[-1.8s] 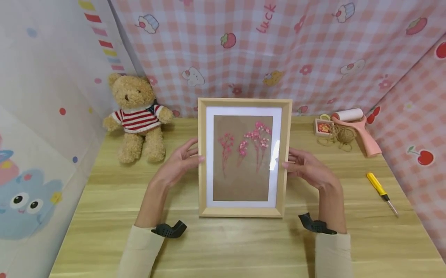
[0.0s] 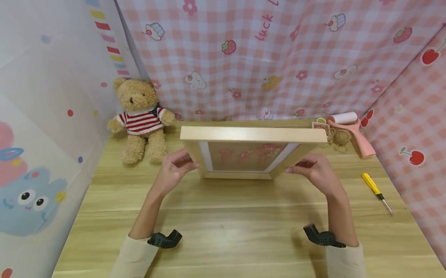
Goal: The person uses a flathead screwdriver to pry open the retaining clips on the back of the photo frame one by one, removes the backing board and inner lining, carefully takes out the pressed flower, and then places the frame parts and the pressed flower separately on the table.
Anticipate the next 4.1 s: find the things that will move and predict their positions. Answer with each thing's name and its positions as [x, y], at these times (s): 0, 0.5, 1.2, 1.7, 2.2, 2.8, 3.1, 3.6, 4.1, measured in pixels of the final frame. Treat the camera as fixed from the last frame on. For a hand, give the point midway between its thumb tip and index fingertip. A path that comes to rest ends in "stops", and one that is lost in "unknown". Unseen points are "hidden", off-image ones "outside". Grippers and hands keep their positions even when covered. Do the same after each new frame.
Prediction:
wooden photo frame: [245, 154] [253, 167] [244, 174] [243, 181] [242, 183] [239, 178] stops
left hand: [199, 162] [206, 163] [192, 166] [188, 165] [189, 168] [194, 166] [194, 166] [198, 167] [202, 166]
right hand: [285, 170] [281, 161] [286, 165] [283, 163] [278, 165] [270, 162] [268, 163] stops

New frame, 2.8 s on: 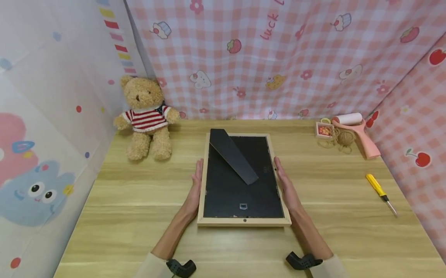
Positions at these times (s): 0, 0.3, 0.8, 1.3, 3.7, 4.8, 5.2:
yellow-handled flathead screwdriver: [380, 192] [380, 192] [380, 192] [380, 192] hidden [278, 158] [255, 160]
left hand: [198, 164] [198, 164] [202, 164] [206, 164] [209, 156] [208, 157] unknown

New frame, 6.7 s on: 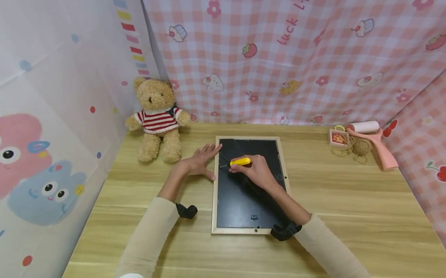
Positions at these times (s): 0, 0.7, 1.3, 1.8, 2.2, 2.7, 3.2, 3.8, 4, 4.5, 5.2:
wooden photo frame: [252, 184] [252, 184] [252, 184] [252, 184] [252, 184] [252, 184] [255, 185] [256, 186] [254, 183] [257, 171] [263, 170]
yellow-handled flathead screwdriver: [236, 163] [226, 159] [233, 159] [220, 158] [241, 148] [285, 142] [287, 140] [312, 152] [315, 158] [322, 173] [326, 192]
left hand: [218, 160] [219, 160] [218, 160] [219, 160] [219, 163] [223, 203] [222, 210] [206, 200] [204, 192] [215, 178] [218, 167]
right hand: [230, 163] [223, 161] [227, 161] [218, 162] [236, 149] [273, 139] [278, 141] [300, 155] [303, 159] [310, 174] [314, 192]

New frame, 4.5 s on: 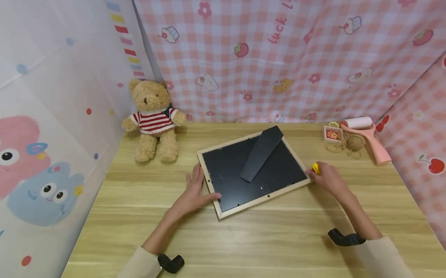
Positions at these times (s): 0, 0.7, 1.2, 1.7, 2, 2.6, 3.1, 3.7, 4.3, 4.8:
yellow-handled flathead screwdriver: [316, 169] [321, 188] [323, 180] [278, 172] [264, 168] [235, 165] [231, 163] [220, 160] [225, 159] [216, 157]
left hand: [211, 177] [214, 165] stops
right hand: [305, 171] [309, 188] [317, 168] [275, 166] [257, 167] [230, 163] [225, 163] [215, 163] [219, 161] [212, 161]

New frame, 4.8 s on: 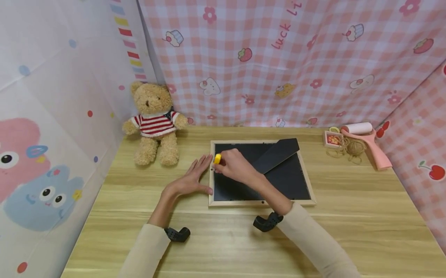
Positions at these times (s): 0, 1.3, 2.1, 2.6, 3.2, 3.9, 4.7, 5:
wooden photo frame: [260, 172] [260, 172] [261, 177] [262, 179] stops
yellow-handled flathead screwdriver: [217, 161] [292, 138] [311, 157] [316, 169] [317, 196] [321, 196] [259, 146] [249, 147]
left hand: [214, 171] [216, 190] [207, 182] [216, 174] [223, 162] [224, 157] stops
right hand: [214, 165] [281, 139] [299, 158] [304, 171] [306, 197] [303, 193] [255, 146] [246, 147]

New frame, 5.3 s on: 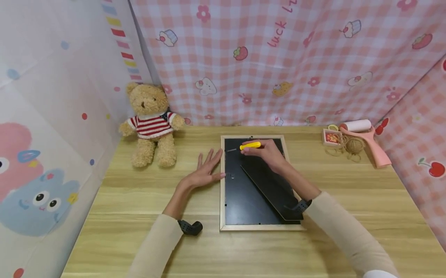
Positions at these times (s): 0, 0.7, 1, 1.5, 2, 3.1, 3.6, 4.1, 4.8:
yellow-handled flathead screwdriver: [245, 147] [238, 143] [232, 142] [235, 140] [222, 140] [280, 138] [283, 141] [286, 138] [273, 183]
left hand: [222, 160] [223, 160] [223, 160] [223, 160] [224, 159] [227, 208] [225, 209] [226, 207] [229, 202]
right hand: [242, 146] [233, 145] [227, 145] [229, 143] [220, 144] [271, 137] [274, 140] [278, 137] [269, 177]

